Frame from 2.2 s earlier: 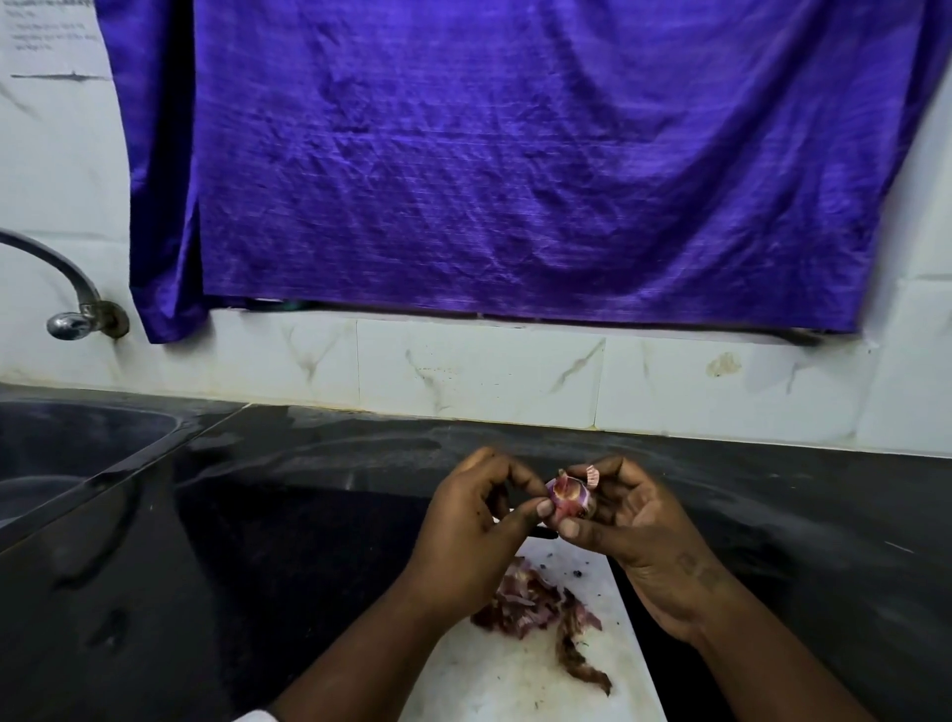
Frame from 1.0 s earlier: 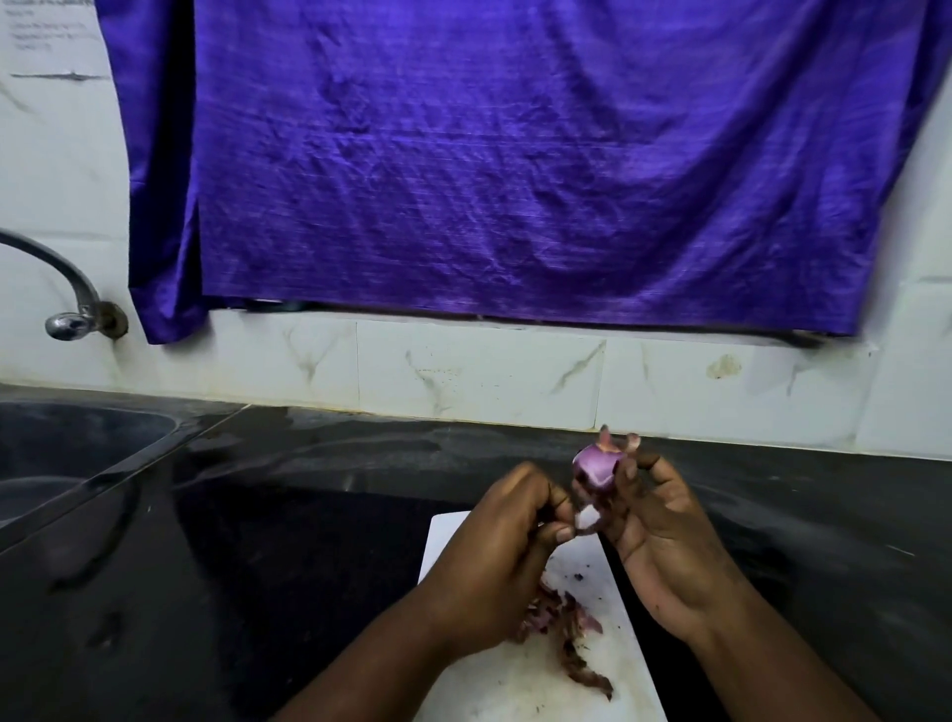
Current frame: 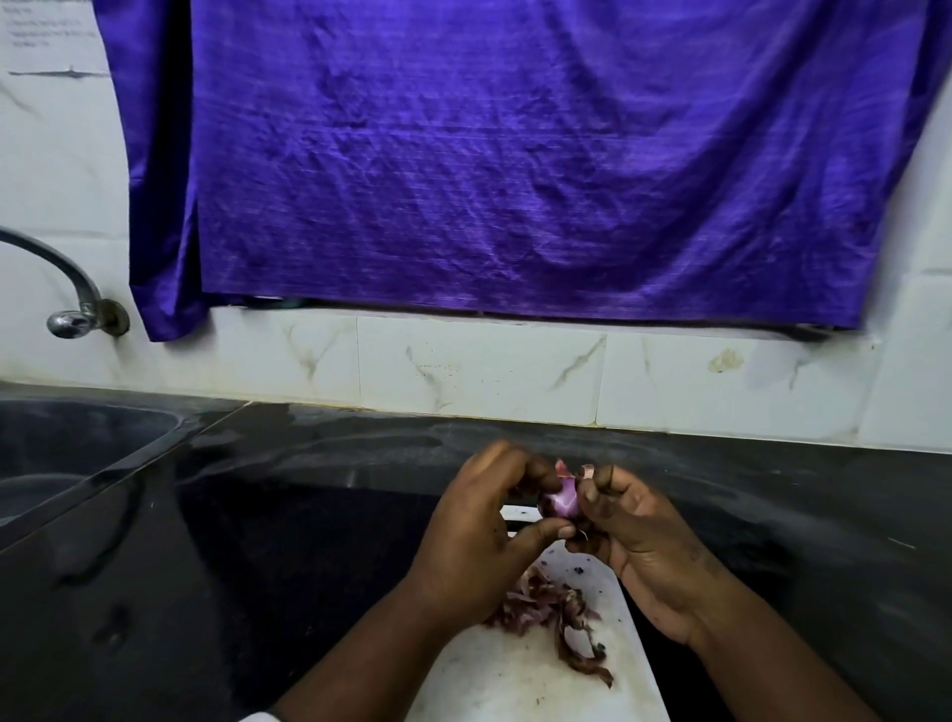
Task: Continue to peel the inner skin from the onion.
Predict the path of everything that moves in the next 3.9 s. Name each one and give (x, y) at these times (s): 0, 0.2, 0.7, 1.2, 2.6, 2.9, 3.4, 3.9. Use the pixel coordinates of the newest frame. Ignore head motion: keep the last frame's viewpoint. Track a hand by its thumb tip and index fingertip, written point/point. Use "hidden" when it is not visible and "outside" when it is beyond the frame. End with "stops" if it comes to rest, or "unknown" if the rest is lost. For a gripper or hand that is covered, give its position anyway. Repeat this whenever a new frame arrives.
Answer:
small red onion: (562, 497) (564, 499) (566, 497) (594, 474) (619, 463) (584, 475) (564, 494) (566, 493)
left hand: (571, 523)/(556, 495) (570, 521)/(553, 504) (572, 519)/(554, 508) (585, 529)/(544, 509) (582, 537)/(589, 479) (558, 494)/(549, 459) (545, 492)/(531, 453) (534, 481)/(526, 444)
right hand: (582, 496)/(562, 484) (575, 495)/(567, 488) (575, 486)/(575, 499) (617, 450)/(581, 461) (648, 436)/(600, 452) (615, 445)/(567, 452) (587, 477)/(561, 470) (588, 478)/(568, 461)

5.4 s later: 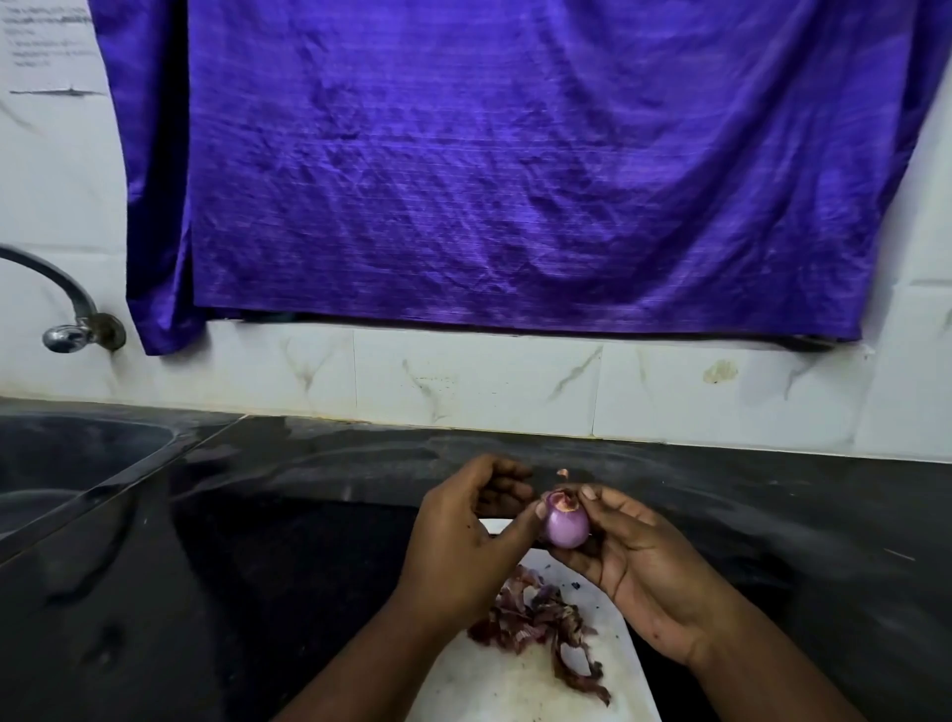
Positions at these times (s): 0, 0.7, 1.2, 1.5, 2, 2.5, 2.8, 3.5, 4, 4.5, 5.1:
small red onion: (565, 521) (567, 516) (566, 519) (565, 520) (548, 517) (556, 517) (563, 521) (556, 545) stops
left hand: (544, 502)/(531, 472) (527, 515)/(539, 475) (535, 505)/(540, 475) (523, 502)/(523, 473) (517, 506)/(503, 470) (511, 503)/(498, 471) (497, 524)/(507, 522) (535, 508)/(547, 498) (536, 522)/(541, 475) (531, 525)/(540, 481) (525, 520)/(524, 480)
right hand: (581, 498)/(550, 491) (588, 491)/(562, 483) (588, 492)/(561, 487) (588, 493)/(557, 486) (591, 481)/(580, 485) (568, 501)/(572, 496) (587, 502)/(582, 487) (559, 521)/(554, 520) stops

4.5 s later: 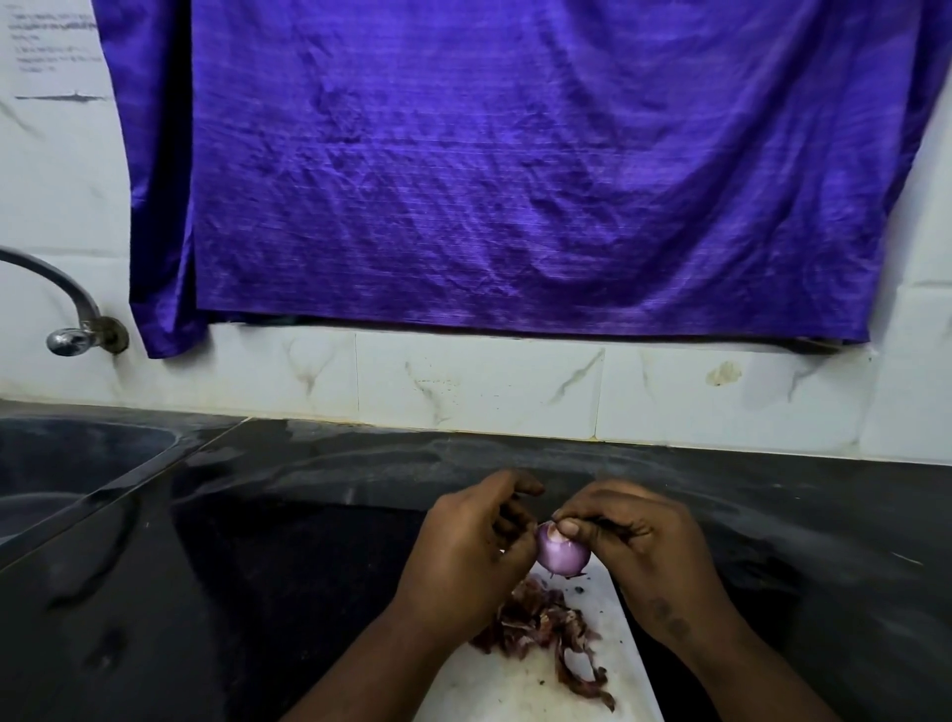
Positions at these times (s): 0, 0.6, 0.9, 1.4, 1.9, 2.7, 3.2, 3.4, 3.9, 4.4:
small red onion: (562, 548) (558, 547) (570, 518) (581, 503) (602, 501) (577, 531) (601, 508) (585, 514) (574, 526) (572, 522)
left hand: (534, 529)/(543, 484) (527, 524)/(527, 483) (516, 536)/(511, 503) (532, 512)/(534, 499) (540, 519)/(537, 487) (562, 539)/(580, 477) (530, 518)/(557, 476) (555, 547)/(563, 475) (566, 537)/(571, 531) (541, 515)/(545, 438)
right hand: (565, 525)/(559, 524) (563, 526)/(557, 526) (590, 499)/(590, 486) (604, 484)/(603, 484) (623, 484)/(617, 499) (586, 504)/(576, 514) (612, 506)/(602, 505) (596, 504)/(585, 506) (576, 522)/(559, 516) (579, 517)/(563, 519)

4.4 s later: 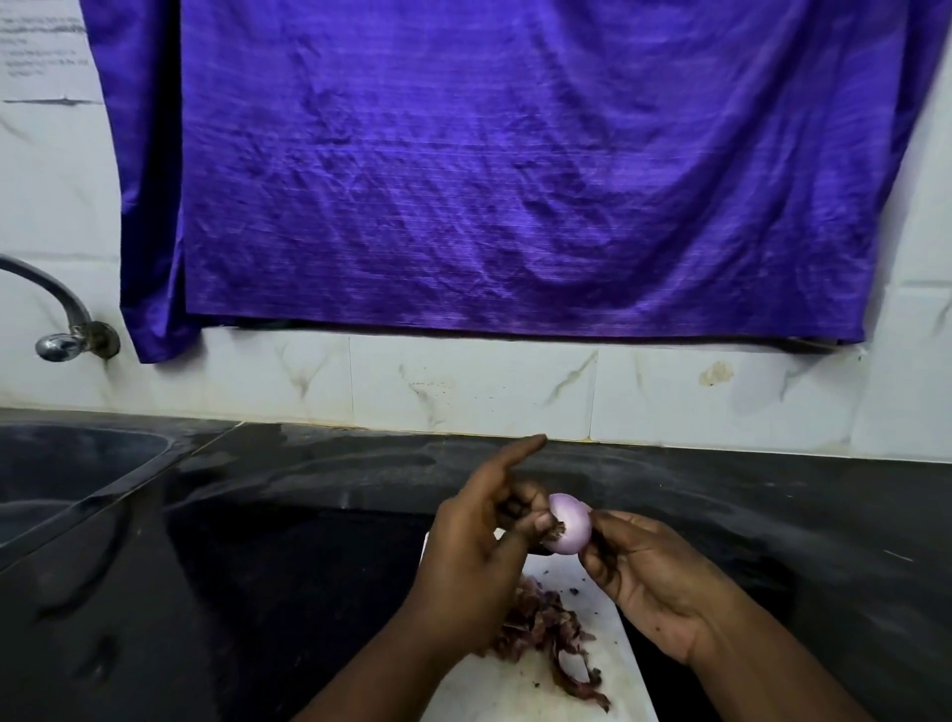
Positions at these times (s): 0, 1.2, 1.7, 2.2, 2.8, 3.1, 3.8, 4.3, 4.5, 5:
small red onion: (565, 524) (582, 508) (560, 535) (554, 528) (542, 500) (539, 495) (529, 523) (530, 529) (528, 528) (529, 517)
left hand: (534, 517)/(537, 440) (547, 504)/(506, 582) (563, 555)/(564, 500) (570, 547)/(559, 496) (545, 494)/(534, 476) (541, 492)/(530, 474) (567, 553)/(537, 509) (573, 558)/(543, 518) (569, 545)/(545, 519) (523, 485)/(548, 533)
right hand: (573, 519)/(557, 521) (605, 477)/(612, 499) (570, 509)/(569, 500) (597, 489)/(614, 487) (566, 496)/(528, 518) (551, 520)/(528, 527) (586, 493)/(585, 475) (558, 519)/(545, 515) (556, 517)/(553, 528) (567, 498)/(569, 524)

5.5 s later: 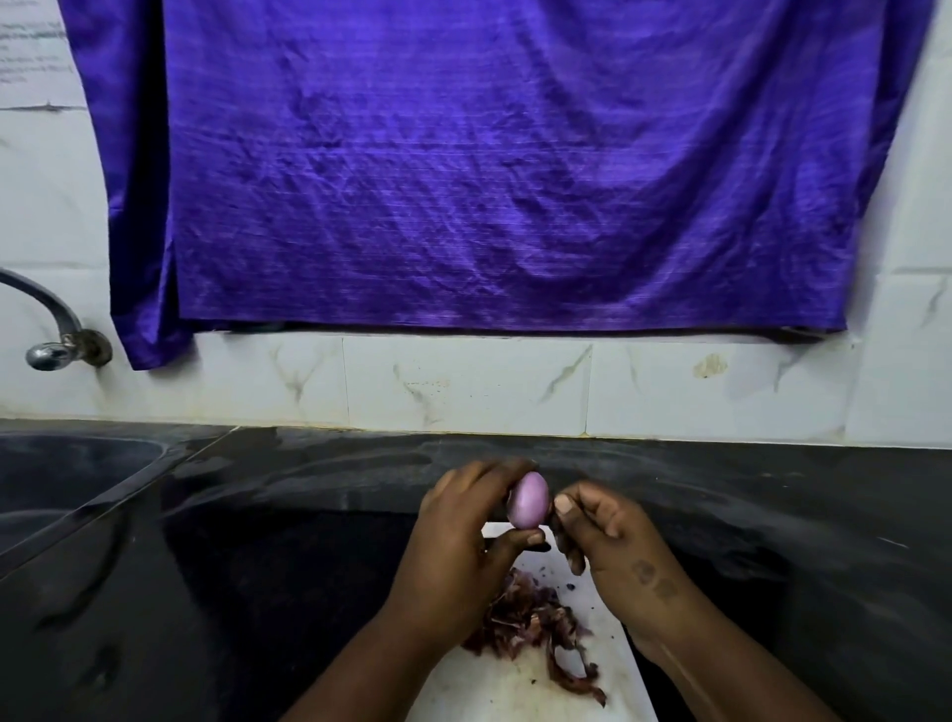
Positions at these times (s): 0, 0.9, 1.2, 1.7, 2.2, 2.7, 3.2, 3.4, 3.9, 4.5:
small red onion: (528, 500) (504, 508) (503, 513) (524, 505) (533, 499) (506, 530) (518, 508) (522, 505) (522, 500) (515, 506)
left hand: (549, 532)/(540, 468) (512, 489)/(526, 506) (517, 495)/(527, 512) (533, 515)/(538, 468) (529, 533)/(540, 465) (510, 487)/(528, 526) (532, 518)/(525, 489) (536, 521)/(524, 483) (538, 509)/(525, 484) (509, 489)/(516, 492)
right hand: (556, 496)/(553, 530) (539, 512)/(524, 520) (535, 528)/(540, 552) (553, 519)/(568, 556) (560, 519)/(558, 546) (531, 528)/(549, 552) (548, 513)/(564, 555) (557, 512)/(576, 553) (555, 509)/(571, 549) (540, 515)/(539, 484)

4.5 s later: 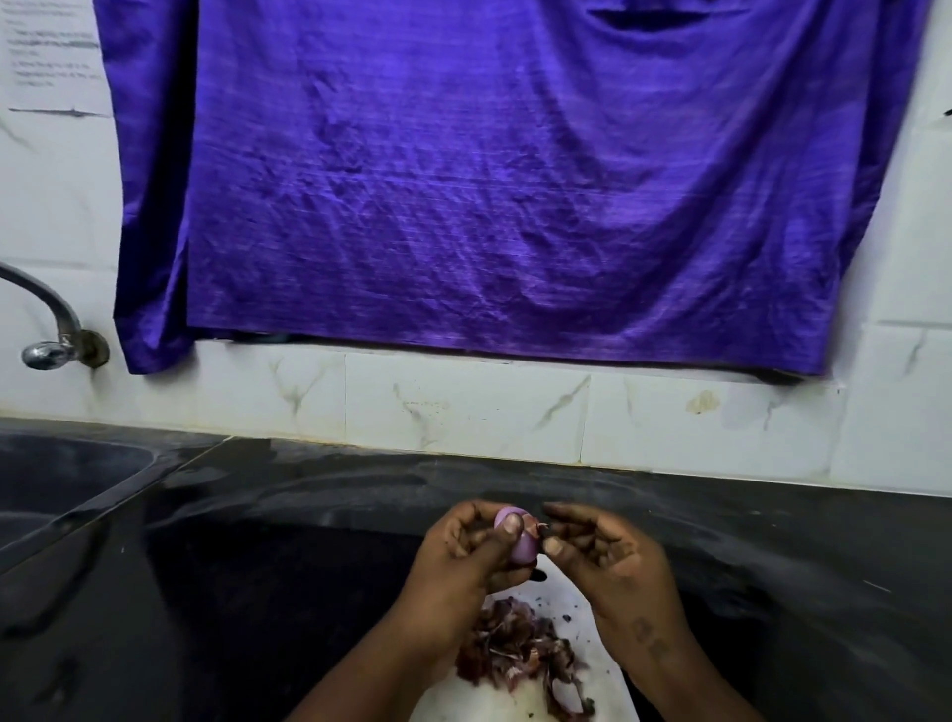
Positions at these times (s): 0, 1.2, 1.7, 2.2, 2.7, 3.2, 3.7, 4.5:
small red onion: (518, 534) (522, 540) (525, 539) (524, 536) (546, 552) (557, 552) (534, 549) (528, 532)
left hand: (513, 517)/(519, 520) (532, 565)/(531, 527) (541, 563)/(533, 528) (548, 559)/(523, 521) (558, 555)/(547, 531) (580, 569)/(565, 538) (559, 568)/(543, 540) (553, 557)/(529, 520)
right hand: (543, 544)/(544, 513) (546, 539)/(536, 553) (549, 546)/(543, 559) (552, 523)/(538, 526) (572, 507)/(564, 539) (570, 511)/(557, 536) (564, 513)/(550, 528) (552, 535)/(551, 532)

